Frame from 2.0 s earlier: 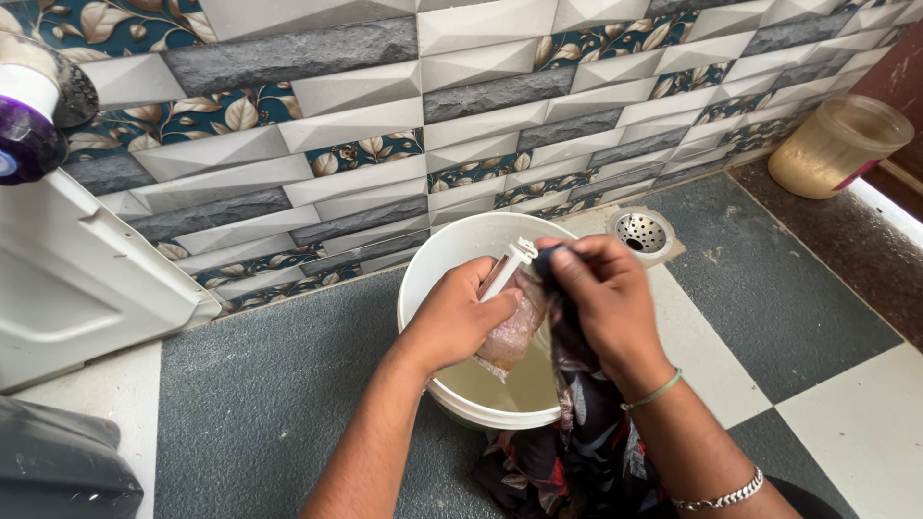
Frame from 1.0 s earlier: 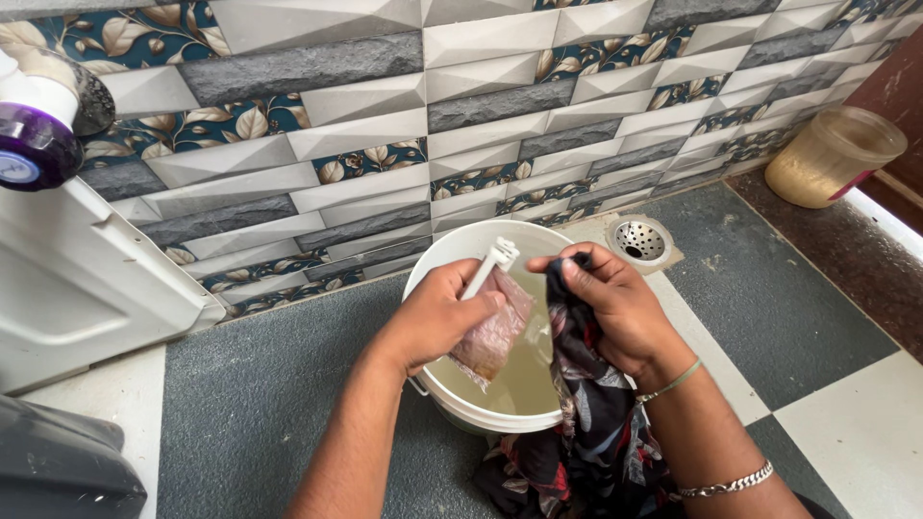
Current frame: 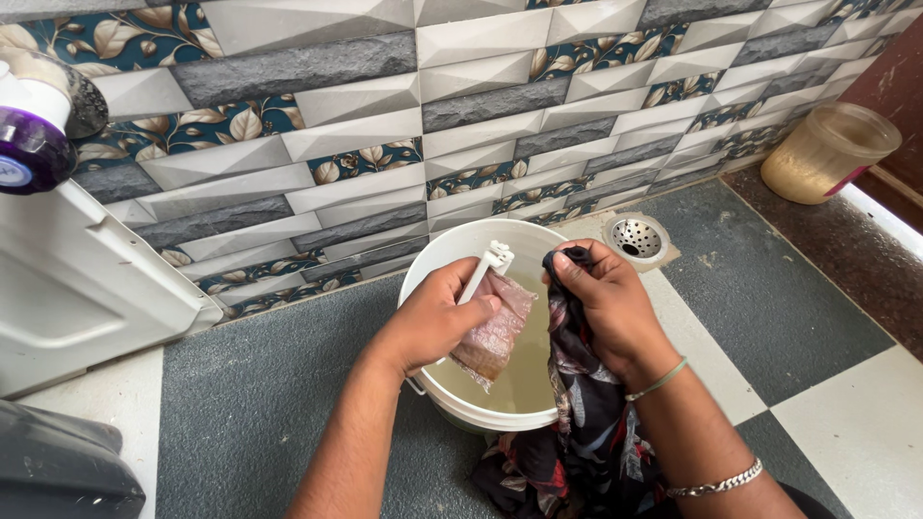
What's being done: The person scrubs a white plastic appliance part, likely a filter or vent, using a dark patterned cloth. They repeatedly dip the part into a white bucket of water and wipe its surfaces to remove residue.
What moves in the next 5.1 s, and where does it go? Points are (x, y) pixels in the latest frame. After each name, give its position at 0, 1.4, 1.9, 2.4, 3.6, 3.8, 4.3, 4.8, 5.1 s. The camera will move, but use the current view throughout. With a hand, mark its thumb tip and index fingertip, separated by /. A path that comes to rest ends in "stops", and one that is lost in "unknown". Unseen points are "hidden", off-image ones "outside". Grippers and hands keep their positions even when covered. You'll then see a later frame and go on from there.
white plastic lint filter with pink mesh bag: (490, 314) (485, 298) (487, 308) (488, 304) (454, 264) stops
dark patterned cloth: (586, 411) (580, 416) (578, 414) (573, 445) (577, 451) (578, 455) (570, 460) (576, 446) (573, 449)
left hand: (496, 304)/(507, 281) (507, 286)/(501, 280) (490, 261)/(498, 256) (490, 267)/(501, 268) (439, 232)/(453, 212) (439, 233)/(453, 213) (438, 233)/(455, 214) (431, 231)/(450, 209) (433, 227)/(456, 210)
right hand: (556, 259)/(552, 256) (532, 286)/(532, 279) (576, 250)/(578, 245) (528, 303)/(521, 288) (519, 325)/(516, 314) (528, 336)/(526, 330) (531, 400)/(532, 377) (536, 317)/(534, 321) (520, 295)/(541, 310)

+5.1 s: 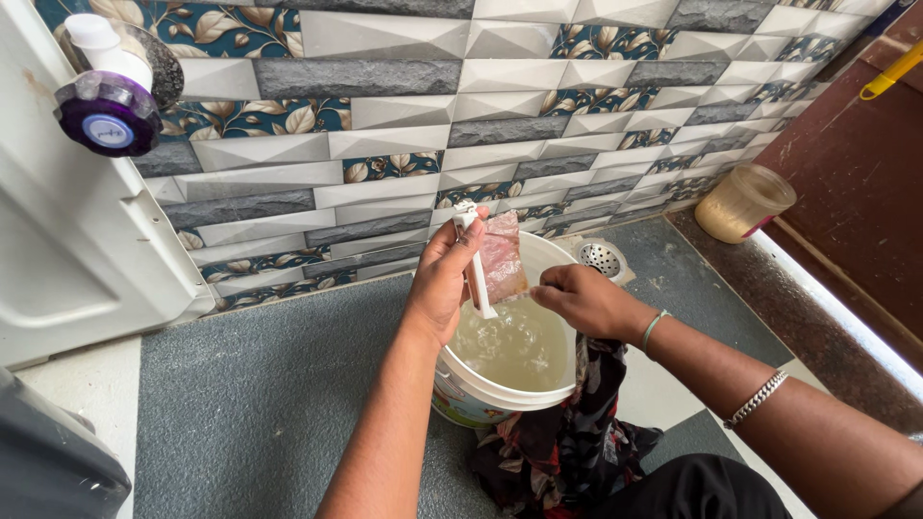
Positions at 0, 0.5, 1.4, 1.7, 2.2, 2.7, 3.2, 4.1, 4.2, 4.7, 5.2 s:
white plastic lint filter with pink mesh bag: (490, 259) (488, 263) (498, 297) (504, 302) (510, 304) (520, 310) (507, 309) stops
dark patterned cloth: (577, 425) (580, 429) (576, 422) (589, 403) (584, 403) (591, 397) (589, 399) (590, 401) (593, 400) (597, 395) (588, 405)
left hand: (476, 225)/(490, 214) (473, 227)/(488, 214) (504, 263)/(519, 264) (504, 263)/(519, 263) (517, 278)/(518, 274) (529, 285)/(536, 274) (508, 281)/(515, 279) (524, 298)/(520, 289) (519, 285)/(515, 286) (522, 300)/(523, 293) (524, 290)/(517, 296)
right hand: (534, 292)/(548, 307) (535, 280)/(561, 304) (529, 297)/(515, 268) (567, 280)/(563, 253) (561, 280)/(554, 268) (542, 297)/(539, 284) (558, 274)/(562, 275) (543, 291)/(543, 283) (554, 281)/(558, 278) (554, 286)/(540, 280) (547, 278)/(540, 286)

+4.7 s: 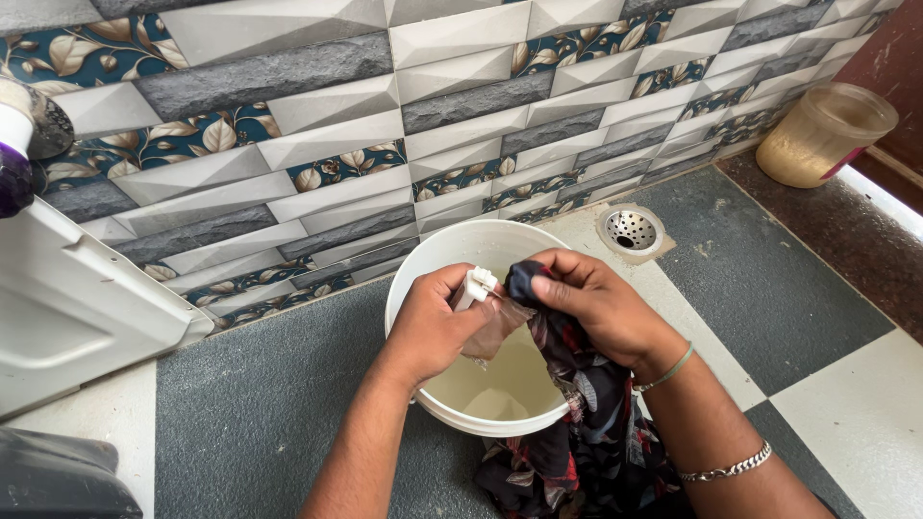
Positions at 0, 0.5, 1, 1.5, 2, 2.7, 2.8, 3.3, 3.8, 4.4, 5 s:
left hand: (497, 305)/(499, 296) (500, 292)/(495, 298) (502, 297)/(495, 301) (500, 293)/(497, 293) (496, 286)/(493, 287) (498, 283)/(494, 284) (497, 285)/(494, 284) (487, 278)/(489, 270) (485, 275)/(487, 268) (494, 294)/(495, 295) (485, 301)/(494, 288)
right hand: (535, 284)/(521, 277) (534, 271)/(528, 280) (513, 296)/(513, 301) (515, 283)/(530, 300) (515, 282)/(527, 299) (522, 272)/(526, 297) (531, 264)/(533, 289) (547, 256)/(524, 264) (576, 237)/(561, 259) (507, 304)/(505, 302) (544, 263)/(536, 277)

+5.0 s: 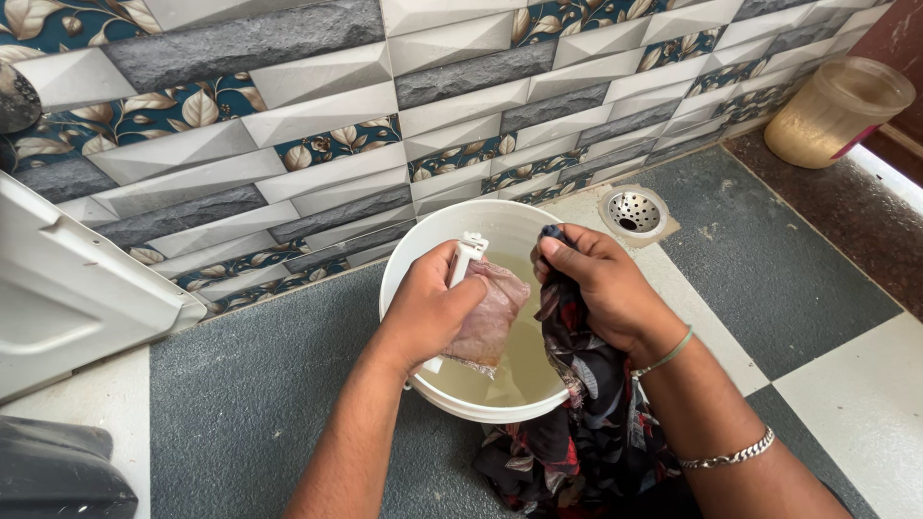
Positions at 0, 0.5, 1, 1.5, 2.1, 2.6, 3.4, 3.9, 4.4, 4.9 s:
white plastic lint filter with pink mesh bag: (480, 308) (487, 318) (484, 317) (489, 321) (486, 325) (493, 317) (499, 326) (479, 291) (464, 265) (465, 259)
dark patterned cloth: (584, 396) (580, 396) (583, 409) (583, 409) (580, 414) (580, 413) (579, 414) (582, 386) (576, 434) (576, 434)
left hand: (480, 282)/(490, 269) (488, 296)/(498, 283) (495, 300)/(495, 287) (503, 295)/(504, 295) (500, 300)/(498, 268) (508, 295)/(509, 265) (508, 300)/(514, 270) (466, 258)/(481, 221) (443, 236)/(456, 205) (440, 231)/(445, 196)
right hand: (543, 242)/(534, 257) (529, 249)/(534, 249) (508, 287)/(509, 293) (520, 281)/(516, 290) (520, 281)/(510, 282) (525, 285)/(525, 282) (531, 278)/(528, 278) (578, 244)/(571, 205) (496, 342)/(469, 335) (507, 324)/(489, 317)

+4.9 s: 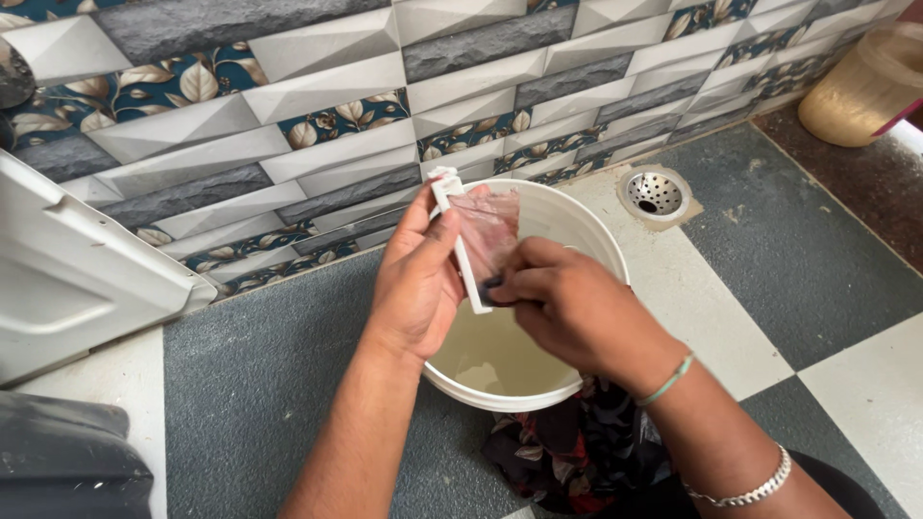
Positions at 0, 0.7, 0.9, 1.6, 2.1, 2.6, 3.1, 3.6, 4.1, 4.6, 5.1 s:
white plastic lint filter with pink mesh bag: (476, 241) (471, 235) (472, 238) (446, 226) (453, 225) (489, 219) (503, 198) (497, 204) (486, 216) (491, 214) (510, 254)
dark patterned cloth: (591, 425) (597, 392) (600, 390) (597, 388) (589, 404) (590, 397) (588, 391) (588, 385) (588, 390) (586, 394) (593, 390)
left hand: (449, 211)/(455, 174) (434, 207)/(447, 195) (439, 211)/(450, 187) (410, 240)/(415, 155) (391, 200)/(424, 156) (447, 212)/(428, 207) (456, 207)/(443, 209) (407, 198)/(416, 200) (503, 233)/(502, 214) (513, 237)/(449, 211) (504, 255)/(496, 255)
right hand: (519, 309)/(501, 302) (561, 255)/(551, 241) (550, 260)/(549, 250) (577, 253)/(554, 223) (523, 268)/(527, 248) (536, 242)/(556, 225) (548, 230)/(570, 214) (549, 237)/(563, 221) (544, 249)/(558, 226) (541, 245)/(560, 243) (547, 256)/(551, 242)

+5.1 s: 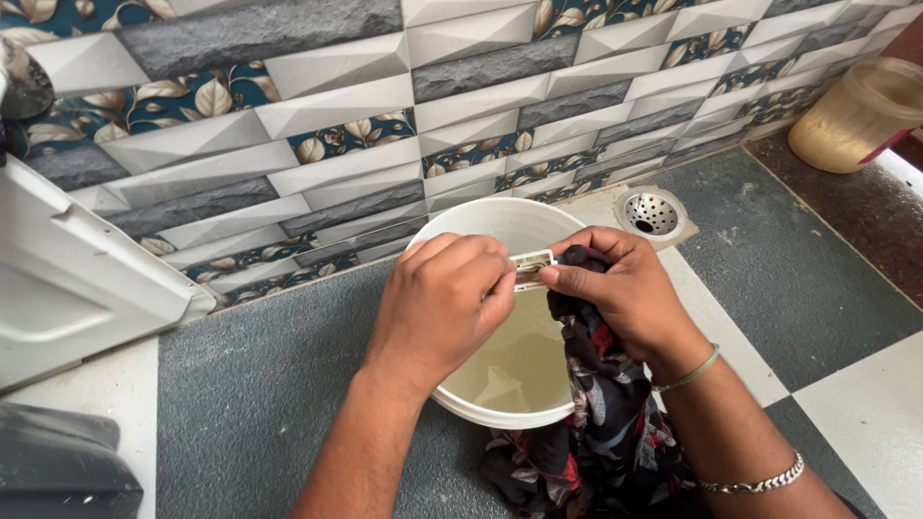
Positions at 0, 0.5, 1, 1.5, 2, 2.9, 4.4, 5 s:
white plastic lint filter with pink mesh bag: (513, 271) (512, 269) (518, 266) (520, 258) (510, 257) (477, 250) (494, 273) (500, 264)
dark patterned cloth: (594, 407) (600, 398) (584, 434) (593, 430) (588, 431) (578, 442) (581, 422) (581, 422)
left hand: (508, 272)/(501, 272) (508, 269)/(505, 265) (516, 277)/(510, 276) (515, 271)/(507, 278) (503, 257)/(499, 257) (470, 240)/(471, 238) (486, 256)/(488, 263) (489, 262)/(488, 269)
right hand: (550, 273)/(553, 260) (582, 247)/(574, 238) (536, 274)/(533, 254) (539, 288)/(527, 269) (530, 315)/(513, 301) (537, 361)/(539, 356) (506, 229)/(497, 235) (518, 266)/(506, 239)

